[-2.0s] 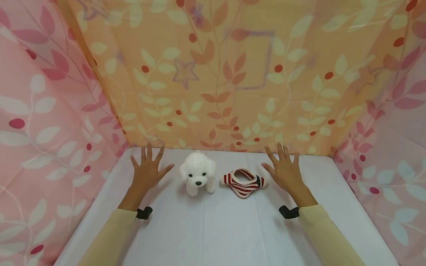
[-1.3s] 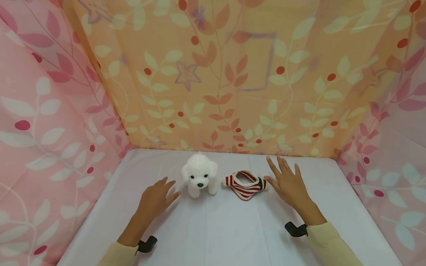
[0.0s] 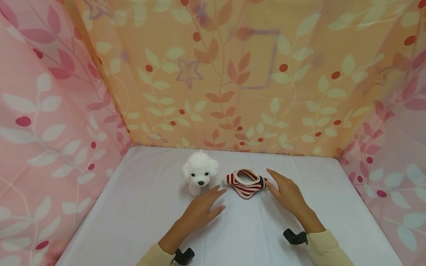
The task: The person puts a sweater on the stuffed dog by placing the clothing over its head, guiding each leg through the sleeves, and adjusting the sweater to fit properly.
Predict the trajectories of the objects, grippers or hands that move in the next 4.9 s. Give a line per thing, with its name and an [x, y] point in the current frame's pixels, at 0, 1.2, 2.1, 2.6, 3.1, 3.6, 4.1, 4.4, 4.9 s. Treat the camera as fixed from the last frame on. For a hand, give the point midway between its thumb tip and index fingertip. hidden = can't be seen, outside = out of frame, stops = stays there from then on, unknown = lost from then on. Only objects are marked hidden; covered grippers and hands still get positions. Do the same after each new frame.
red and white striped sweater: [246, 184] [247, 186] [250, 185] [251, 184] [244, 180] [230, 173] [211, 164] [204, 162] [202, 162]
left hand: [225, 200] [238, 179] [240, 177] [241, 177] [234, 173] [217, 165] [198, 156] [190, 154] [186, 153]
right hand: [266, 178] [258, 182] [260, 178] [260, 175] [255, 171] [243, 163] [224, 154] [215, 150] [209, 149]

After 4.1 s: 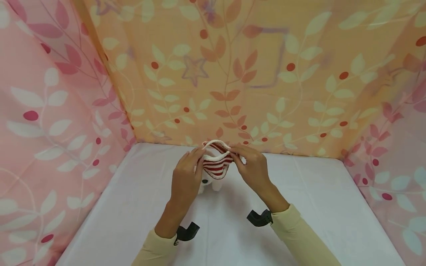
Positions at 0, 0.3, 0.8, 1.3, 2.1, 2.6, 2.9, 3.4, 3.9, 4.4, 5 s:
red and white striped sweater: [216, 163] [209, 161] [206, 160] [206, 162] [205, 162] [205, 162] [205, 162] [205, 162] [205, 164] stops
left hand: [203, 155] [195, 152] [191, 151] [191, 152] [169, 151] [187, 161] [188, 161] [189, 161] [184, 163] [185, 172] [190, 175]
right hand: [229, 153] [220, 149] [214, 147] [214, 147] [228, 162] [222, 162] [221, 161] [219, 161] [223, 166] [221, 173] [215, 176]

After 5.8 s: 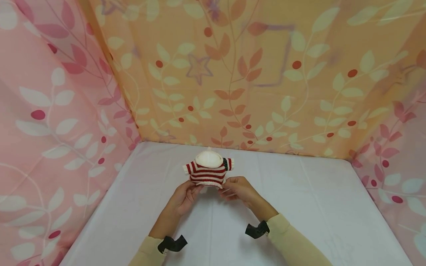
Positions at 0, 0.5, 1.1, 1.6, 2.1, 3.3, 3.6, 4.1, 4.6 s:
white stuffed dog: [208, 159] [208, 159] [208, 159] [208, 159] [208, 159] [209, 165] [209, 166] [209, 168] [210, 170]
red and white striped sweater: [208, 174] [209, 174] [208, 174] [209, 178] [208, 176] [209, 182] [209, 184] [209, 186] [211, 188]
left hand: [195, 181] [195, 178] [197, 180] [198, 182] [180, 176] [202, 166] [203, 167] [205, 170] [205, 172]
right hand: [220, 188] [219, 184] [216, 184] [219, 189] [237, 170] [215, 165] [215, 167] [214, 171] [215, 173]

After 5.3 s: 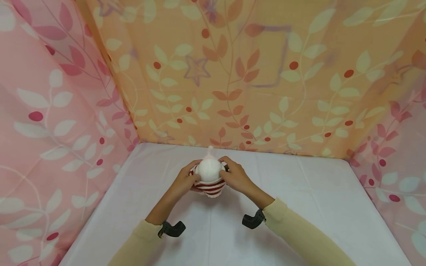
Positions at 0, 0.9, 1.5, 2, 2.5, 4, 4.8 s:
left hand: [201, 170] [201, 175] [203, 176] [204, 177] [203, 175] [212, 194] [207, 192]
right hand: [218, 168] [224, 171] [225, 173] [226, 174] [224, 175] [209, 163] [211, 159]

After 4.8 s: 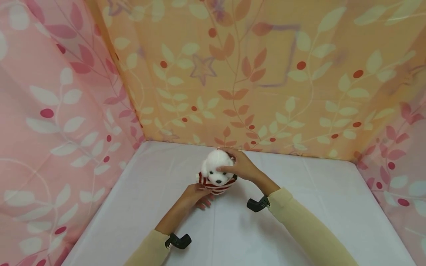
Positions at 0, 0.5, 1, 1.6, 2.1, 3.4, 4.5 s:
white stuffed dog: [217, 169] [216, 169] [215, 169] [220, 170] [229, 183] [238, 199] [234, 204]
red and white striped sweater: [217, 187] [217, 186] [217, 186] [221, 184] [228, 178] [237, 179] [231, 181]
left hand: [212, 192] [205, 185] [205, 182] [210, 181] [216, 185] [222, 187] [224, 183]
right hand: [216, 158] [236, 163] [226, 176] [230, 178] [239, 188] [256, 197] [229, 185]

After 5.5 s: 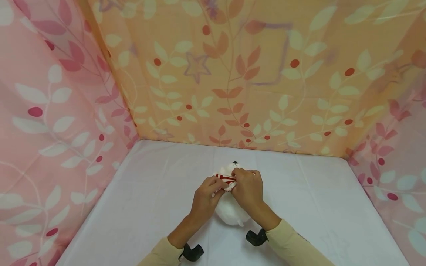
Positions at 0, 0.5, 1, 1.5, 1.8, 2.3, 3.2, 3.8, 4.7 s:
left hand: [226, 190] [223, 185] [226, 190] [232, 193] [230, 193] [214, 179] [223, 179] [219, 179] [230, 184]

